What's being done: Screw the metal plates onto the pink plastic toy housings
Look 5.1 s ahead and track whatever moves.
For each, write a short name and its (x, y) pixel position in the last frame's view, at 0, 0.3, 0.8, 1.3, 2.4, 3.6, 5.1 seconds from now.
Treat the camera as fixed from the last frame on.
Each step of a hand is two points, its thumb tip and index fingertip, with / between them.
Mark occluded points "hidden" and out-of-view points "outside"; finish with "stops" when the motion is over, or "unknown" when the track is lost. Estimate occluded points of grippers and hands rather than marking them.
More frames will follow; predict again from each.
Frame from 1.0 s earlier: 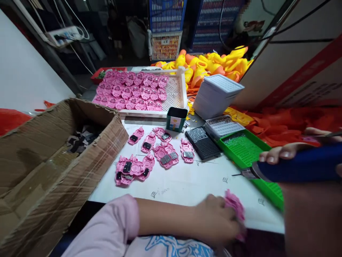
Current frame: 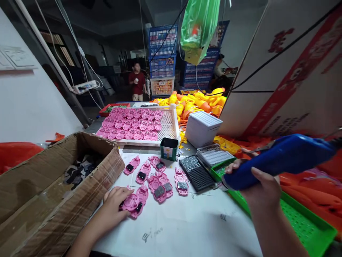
blue electric screwdriver: (281, 160) (300, 165) (341, 169) (292, 160) (317, 166) (295, 161) (237, 171)
pink toy housing with black plate: (129, 203) (135, 194) (211, 229) (212, 229) (202, 208) (206, 215) (199, 204)
left hand: (126, 211)/(134, 192) (133, 201)/(136, 182) (203, 243)/(209, 216) (202, 242)/(208, 221) (195, 226)/(202, 221) (199, 244)/(214, 235) (203, 231)/(203, 207)
right hand: (249, 167)/(245, 153) (266, 168)/(263, 155) (296, 160)/(305, 166) (264, 156)/(270, 161) (279, 166)/(282, 163) (266, 162)/(268, 165) (228, 182)/(221, 163)

